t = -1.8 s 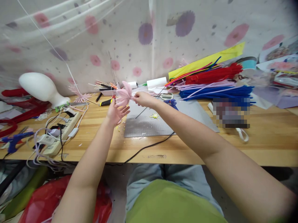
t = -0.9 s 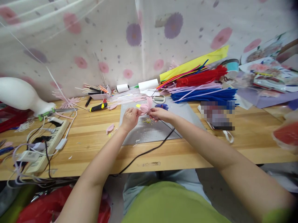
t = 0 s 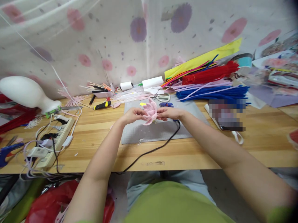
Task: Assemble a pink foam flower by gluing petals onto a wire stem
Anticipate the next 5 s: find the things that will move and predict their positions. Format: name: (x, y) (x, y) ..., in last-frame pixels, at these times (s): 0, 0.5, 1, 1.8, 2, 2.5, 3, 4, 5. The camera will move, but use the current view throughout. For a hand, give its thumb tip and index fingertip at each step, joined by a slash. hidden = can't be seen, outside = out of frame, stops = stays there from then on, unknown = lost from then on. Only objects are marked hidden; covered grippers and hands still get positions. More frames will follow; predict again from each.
pink flower on wire stem: (150, 112) (150, 112) (149, 107) (146, 111) (147, 111) (146, 110) (146, 113) (135, 106) (135, 111)
left hand: (148, 119)/(147, 116) (152, 114)/(151, 115) (150, 110)/(149, 110) (148, 115)/(147, 112) (148, 118)/(148, 116) (147, 112)/(146, 113) (148, 110)/(147, 114) (132, 117)/(132, 113) (134, 114)/(134, 115)
right hand: (155, 117)/(157, 117) (154, 117)/(155, 117) (154, 111)/(154, 111) (152, 114)/(150, 114) (152, 113)/(149, 113) (152, 113)/(151, 113) (152, 114)/(149, 114) (141, 111)/(140, 112) (141, 113)/(139, 112)

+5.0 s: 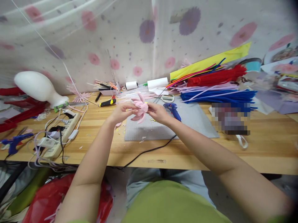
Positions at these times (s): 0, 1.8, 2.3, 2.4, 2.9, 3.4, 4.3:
pink flower on wire stem: (140, 108) (131, 100) (131, 101) (133, 105) (137, 106) (132, 104) (136, 106)
left hand: (139, 111)/(139, 112) (128, 106)/(129, 105) (131, 107)/(130, 108) (133, 110)/(131, 110) (135, 110)/(136, 112) (136, 109)/(136, 110) (138, 109)/(137, 113)
right hand: (146, 111)/(143, 110) (142, 108)/(144, 105) (202, 119)/(198, 119) (224, 111)/(218, 109) (239, 113)/(230, 112) (207, 127)/(204, 127) (149, 117)/(149, 117)

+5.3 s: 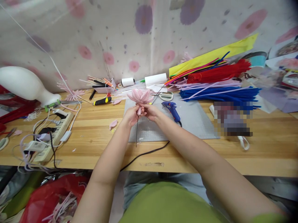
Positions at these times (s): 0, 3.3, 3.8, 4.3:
pink flower on wire stem: (140, 98) hidden hidden (135, 110)
right hand: (138, 103)/(138, 105) (152, 110)/(154, 101) (153, 113)/(151, 101) (148, 112)/(150, 103)

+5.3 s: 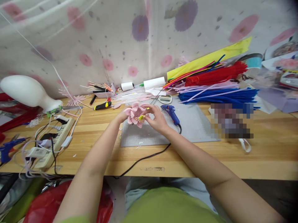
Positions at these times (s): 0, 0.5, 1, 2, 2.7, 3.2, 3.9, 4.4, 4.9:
pink flower on wire stem: (135, 113) (136, 112) (138, 113) (125, 107) (136, 113) (136, 112) (136, 109) (126, 112) (132, 116)
yellow flower stamen center: (141, 118) (138, 111) (138, 113) (126, 108) (136, 113) (135, 110) (137, 109) (149, 119) (151, 122)
right hand: (144, 117)/(143, 108) (140, 112)/(140, 102) (139, 112)/(147, 102) (141, 113)/(144, 104) (139, 117)/(142, 105) (141, 114)/(144, 102) (138, 113)/(138, 104) (150, 119)/(151, 114) (151, 122)/(154, 118)

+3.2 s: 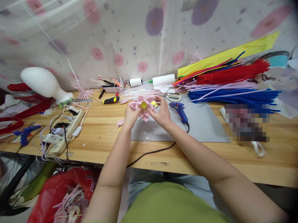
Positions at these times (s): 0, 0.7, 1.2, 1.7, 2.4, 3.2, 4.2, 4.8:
pink flower on wire stem: (143, 107) (143, 104) (133, 106) (140, 111) (137, 112) stops
yellow flower stamen center: (143, 105) (145, 104) (156, 114) (158, 118) (163, 116) (161, 117) (162, 119) (159, 115)
left hand: (143, 106)/(139, 103) (143, 106)/(140, 102) (132, 105)/(128, 100) (142, 109)/(140, 97) (165, 115)/(160, 114) (159, 116)/(153, 113) (165, 121)/(157, 114) (160, 117)/(154, 111)
right hand: (149, 109)/(153, 97) (146, 108)/(146, 100) (157, 115)/(159, 110) (158, 118)/(161, 114) (164, 119)/(164, 115) unknown

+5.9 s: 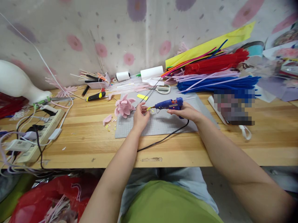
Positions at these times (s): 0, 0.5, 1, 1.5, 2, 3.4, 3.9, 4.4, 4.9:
left hand: (150, 112)/(146, 104) (151, 112)/(147, 104) (151, 111)/(146, 105) (151, 111)/(144, 106) (152, 111)/(146, 106) (149, 112)/(148, 106) (148, 112)/(148, 107) (149, 111)/(149, 107) (153, 110)/(151, 108)
right hand: (166, 112)/(169, 111) (165, 112)/(167, 111) (166, 111)/(170, 112) (166, 111)/(170, 111) (167, 107)/(171, 109) (152, 115)/(155, 108) (155, 115)/(156, 109) (156, 114)/(157, 106) (150, 112)/(154, 107)

